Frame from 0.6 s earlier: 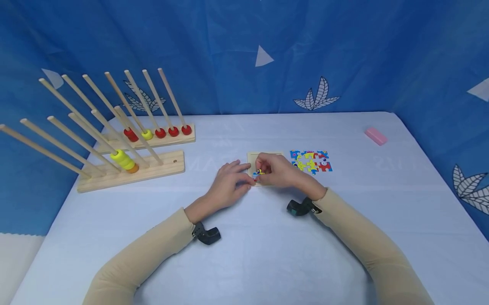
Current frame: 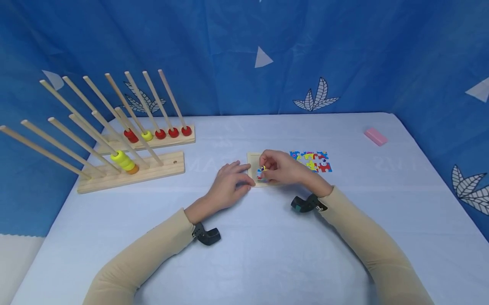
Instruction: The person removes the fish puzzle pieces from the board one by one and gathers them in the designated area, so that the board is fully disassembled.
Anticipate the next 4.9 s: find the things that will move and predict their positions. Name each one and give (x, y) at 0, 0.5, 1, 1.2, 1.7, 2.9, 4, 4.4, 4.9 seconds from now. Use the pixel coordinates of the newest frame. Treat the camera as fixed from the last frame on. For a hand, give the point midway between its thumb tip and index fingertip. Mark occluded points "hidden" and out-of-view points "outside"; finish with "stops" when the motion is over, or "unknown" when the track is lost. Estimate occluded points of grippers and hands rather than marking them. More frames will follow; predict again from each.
blue and pink corner puzzle piece: (261, 175) (290, 174) (301, 178) stops
right hand: (262, 173) (290, 172) (304, 178) (305, 179) (303, 180) (272, 158) (263, 179) (264, 180) (268, 171)

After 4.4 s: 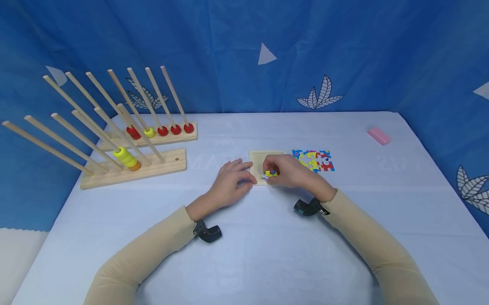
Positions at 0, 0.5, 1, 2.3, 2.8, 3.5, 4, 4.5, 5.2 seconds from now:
yellow and blue edge puzzle piece: (269, 175) (272, 172) (275, 171) (316, 177) stops
right hand: (266, 178) (270, 170) (273, 169) (317, 176) (318, 177) (320, 178) (319, 176) (317, 170) (279, 175)

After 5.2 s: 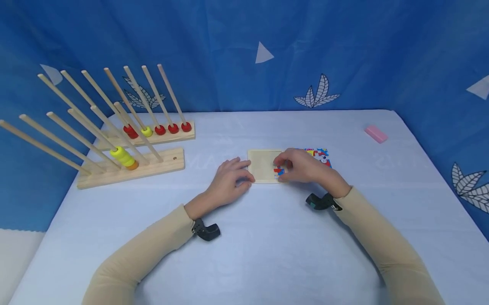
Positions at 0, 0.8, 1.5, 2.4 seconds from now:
red and blue corner puzzle piece: (279, 172) (281, 171) (333, 174) (329, 175)
right hand: (276, 173) (277, 178) (333, 171) (331, 175)

